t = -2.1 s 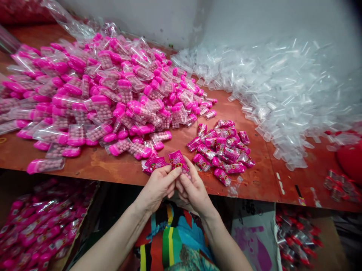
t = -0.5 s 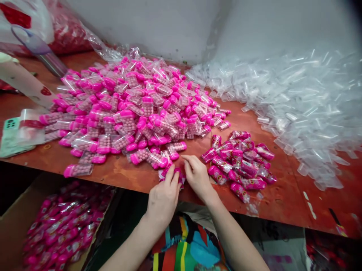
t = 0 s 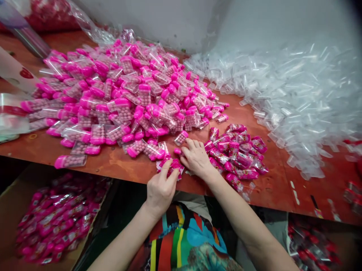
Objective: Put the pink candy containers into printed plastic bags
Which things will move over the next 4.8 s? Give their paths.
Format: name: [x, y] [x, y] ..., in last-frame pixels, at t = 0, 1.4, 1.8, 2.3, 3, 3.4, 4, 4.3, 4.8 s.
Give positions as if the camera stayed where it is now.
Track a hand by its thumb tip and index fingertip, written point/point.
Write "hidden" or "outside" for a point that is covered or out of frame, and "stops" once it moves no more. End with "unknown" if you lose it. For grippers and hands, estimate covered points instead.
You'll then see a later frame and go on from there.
pink-capped candy container: [180, 152] [211, 172] [208, 173] [210, 181] [205, 178] [206, 180] [199, 178] [201, 180] [199, 175]
left hand: [175, 176]/[179, 169] [197, 168]/[193, 181] [197, 167]/[191, 174] [194, 163]/[186, 172] [193, 163]/[187, 173] [193, 163]/[187, 176] [202, 169]/[195, 174] [203, 170]/[203, 183] [202, 167]/[202, 179]
right hand: [182, 155]/[181, 151] [200, 169]/[201, 163] [205, 170]/[203, 172] [212, 176]/[202, 176] [208, 180]/[204, 169] [215, 179]/[207, 170] [203, 182]/[204, 169] [207, 175]/[202, 166] [203, 175]/[203, 163]

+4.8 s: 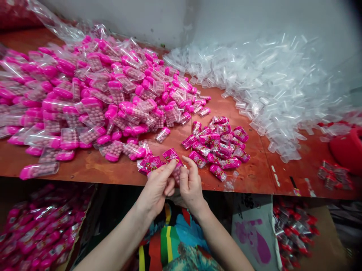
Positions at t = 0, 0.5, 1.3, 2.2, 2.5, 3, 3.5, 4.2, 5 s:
pink-capped candy container: [163, 135] [163, 135] [163, 135] [178, 158] [183, 161] [183, 168] [186, 172] [180, 176] [179, 180]
pink printed plastic bag: hidden hidden hidden [159, 162] [166, 170] [169, 172] [171, 173] [168, 167] [170, 164]
left hand: [177, 162]/[179, 174] [177, 162]/[178, 179] [164, 171]/[169, 165] [159, 173]/[163, 162] [169, 175]/[167, 166] [172, 170]/[166, 183] [170, 171]/[168, 183] [165, 164]/[163, 175] [168, 165]/[170, 182]
right hand: [181, 170]/[181, 158] [183, 173]/[181, 162] [208, 147]/[221, 136] [171, 157]/[177, 150] [173, 165]/[180, 155] [173, 173]/[177, 161] [185, 166]/[180, 164] [180, 173]/[179, 167] [181, 174]/[179, 166]

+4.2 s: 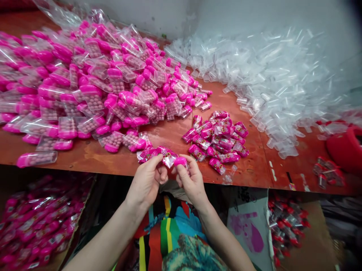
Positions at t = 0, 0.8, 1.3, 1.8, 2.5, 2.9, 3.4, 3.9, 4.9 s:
pink-capped candy container: [180, 167] [179, 171] [180, 170] [174, 166] [176, 167] [174, 157] hidden hidden hidden
pink-capped candy container: hidden hidden hidden hidden hidden hidden [141, 142] [176, 138] [192, 160]
left hand: [165, 154]/[163, 166] [169, 155]/[170, 173] [179, 163]/[174, 180] [173, 157]/[172, 171] [177, 159]/[175, 172] [178, 161]/[181, 173] [155, 172]/[160, 167] [152, 167]/[154, 155] [177, 170]/[176, 170]
right hand: [180, 164]/[179, 158] [182, 165]/[179, 158] [174, 173]/[178, 156] [177, 172]/[177, 156] [179, 172]/[181, 155] [181, 161]/[179, 149] [138, 144]/[139, 139] [175, 141]/[174, 137] [180, 168]/[183, 162]

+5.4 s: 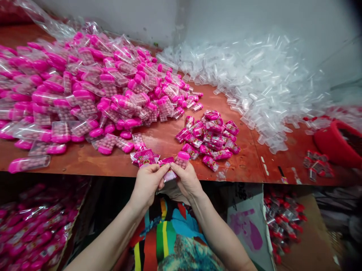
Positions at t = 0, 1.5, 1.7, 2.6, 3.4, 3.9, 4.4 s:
pink-capped candy container: [182, 160] [177, 170] [177, 169] [171, 167] stops
pink printed plastic bag: [168, 167] [163, 159] [164, 157] [162, 153] [164, 156] [166, 160] [166, 160]
left hand: [171, 165]/[163, 179] [163, 157]/[161, 168] [167, 159]/[163, 168] [170, 161]/[166, 170] [171, 160]/[171, 168] [174, 163]/[175, 172] [176, 162]/[175, 168]
right hand: [171, 163]/[176, 162] [170, 176]/[179, 161] [171, 176]/[179, 161] [173, 175]/[175, 160] [171, 179]/[174, 161] [174, 174]/[176, 160] unknown

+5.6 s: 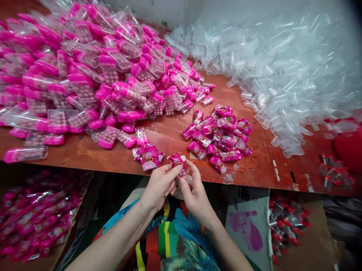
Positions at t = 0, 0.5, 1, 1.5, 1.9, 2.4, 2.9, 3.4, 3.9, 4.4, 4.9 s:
pink-capped candy container: [180, 168] [181, 171] [182, 171] [181, 168] [180, 167] [182, 165] [180, 164] [178, 162] [189, 150] hidden hidden
pink printed plastic bag: [176, 161] [180, 165] [178, 162] [175, 161] [177, 159] [180, 162] [179, 162] [177, 161] [188, 149] hidden hidden
pink-capped candy container: [141, 137] [141, 137] [141, 137] [141, 137] [141, 137] [141, 137] [141, 137] [141, 137] [141, 137] [141, 137] [171, 139]
left hand: [183, 165]/[181, 173] [177, 160]/[174, 160] [184, 167]/[182, 174] [181, 166]/[179, 175] [180, 165]/[181, 171] [186, 170]/[184, 181] [185, 164]/[185, 167] [180, 159]/[179, 162] [176, 154]/[173, 148] [152, 169]/[155, 156] [150, 168]/[155, 162]
right hand: [181, 178]/[184, 161] [187, 180]/[185, 165] [186, 180]/[186, 166] [185, 175]/[183, 162] [183, 177]/[186, 162] [185, 174]/[184, 159] [183, 175]/[184, 166] [184, 173]/[183, 163] [194, 158]/[195, 151] [157, 134]/[146, 129] [167, 139]/[166, 135]

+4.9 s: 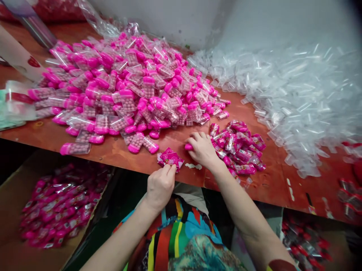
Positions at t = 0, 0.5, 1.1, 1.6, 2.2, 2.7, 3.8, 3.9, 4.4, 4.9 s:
pink-capped candy container: [191, 147] [201, 166] [188, 166] [188, 164] [195, 161] [201, 162] [195, 173] stops
pink printed plastic bag: hidden hidden [172, 162] [173, 161] [175, 156] [184, 161] [186, 159] [187, 160] [188, 160] [189, 157]
left hand: [173, 171]/[176, 166] [172, 167]/[173, 165] [173, 164]/[165, 167] [171, 161]/[166, 172] [183, 162]/[180, 168] [189, 161]/[186, 169] [187, 153]/[181, 163] [188, 154]/[182, 163] [191, 156]/[186, 167] [200, 162]/[195, 173]
right hand: [188, 147]/[187, 143] [194, 166]/[193, 163] [183, 166]/[179, 161] [183, 164]/[179, 159] [184, 163]/[187, 156] [191, 164]/[193, 157] [198, 173]/[195, 166] [196, 172]/[198, 165] [201, 170]/[202, 162] [197, 173]/[200, 161]

